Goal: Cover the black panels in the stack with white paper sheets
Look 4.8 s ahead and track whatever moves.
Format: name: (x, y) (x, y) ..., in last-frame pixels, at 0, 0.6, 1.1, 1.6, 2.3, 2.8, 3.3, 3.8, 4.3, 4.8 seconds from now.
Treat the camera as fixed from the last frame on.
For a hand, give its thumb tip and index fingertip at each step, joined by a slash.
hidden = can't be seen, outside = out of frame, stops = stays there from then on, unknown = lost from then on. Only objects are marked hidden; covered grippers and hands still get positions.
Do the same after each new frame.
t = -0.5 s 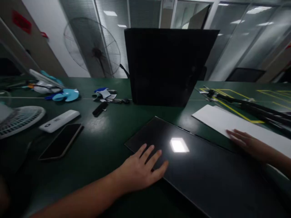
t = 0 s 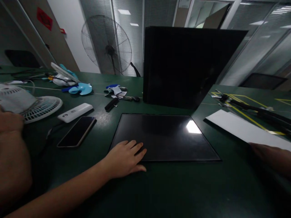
translucent white sheet: hidden (218, 148) (151, 129) (161, 130) hidden hidden hidden hidden hidden hidden
translucent white sheet: hidden hidden hidden (250, 131) (165, 130) (160, 127) (163, 129) stops
bright white sheet: hidden hidden hidden hidden hidden hidden hidden (245, 137) (165, 129) (161, 128)
translucent white sheet: (256, 137) (230, 130) (230, 130) (246, 128) (243, 131) stops
left hand: (144, 167)/(147, 151) (138, 148)/(144, 139) (136, 150)/(134, 145) (134, 148)/(135, 143) (137, 149)/(139, 131) (129, 141)/(133, 132) (126, 139)/(131, 130) (126, 138)/(131, 130) (130, 136)/(125, 125) (124, 132)/(126, 126)

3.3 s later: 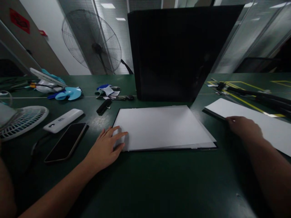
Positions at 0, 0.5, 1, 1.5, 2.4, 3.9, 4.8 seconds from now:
bright white sheet: hidden (250, 126) (163, 126) (159, 126) (159, 129) hidden (160, 124)
translucent white sheet: (257, 121) (257, 121) (257, 121) (257, 121) (276, 131) (164, 125) (151, 117)
left hand: (122, 143)/(127, 133) (122, 142)/(126, 132) (126, 139)/(120, 127) (119, 136)/(120, 128) (122, 137)/(123, 129) (117, 136)/(123, 130) (134, 146)/(143, 141)

